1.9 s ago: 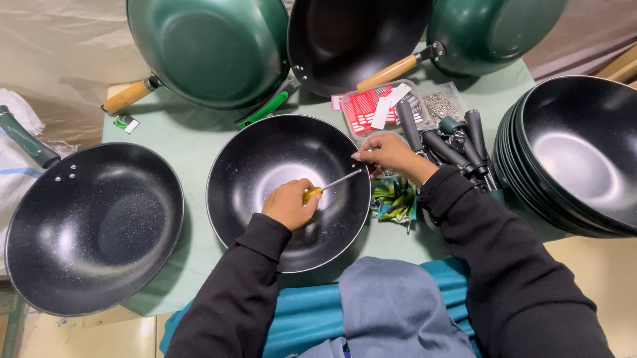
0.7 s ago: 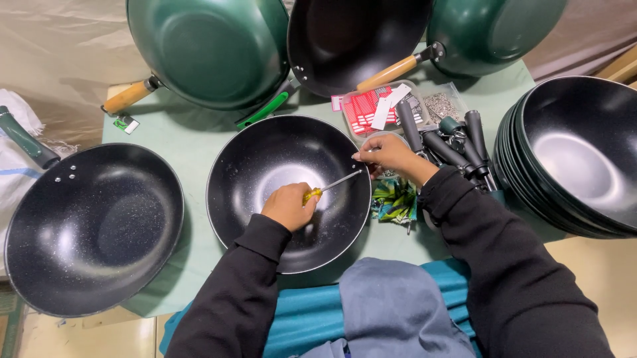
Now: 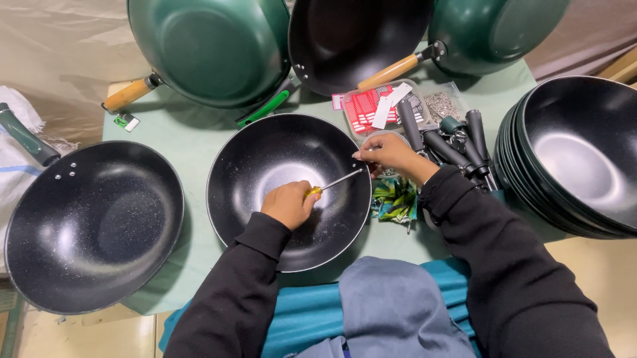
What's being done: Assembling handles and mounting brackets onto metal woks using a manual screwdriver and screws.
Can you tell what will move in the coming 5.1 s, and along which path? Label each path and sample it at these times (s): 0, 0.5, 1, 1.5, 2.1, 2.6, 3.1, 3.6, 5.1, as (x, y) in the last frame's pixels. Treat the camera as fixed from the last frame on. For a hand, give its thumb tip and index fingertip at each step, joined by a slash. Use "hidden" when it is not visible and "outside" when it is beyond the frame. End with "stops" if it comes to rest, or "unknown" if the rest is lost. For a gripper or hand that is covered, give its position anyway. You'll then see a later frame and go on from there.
right hand: (356, 155)/(360, 154) (357, 155)/(361, 154) (356, 155)/(360, 154) (356, 155)/(360, 154) (356, 155)/(360, 154) (356, 156)/(360, 154) (357, 155)/(360, 154) (357, 155)/(360, 154) (362, 136)/(362, 151)

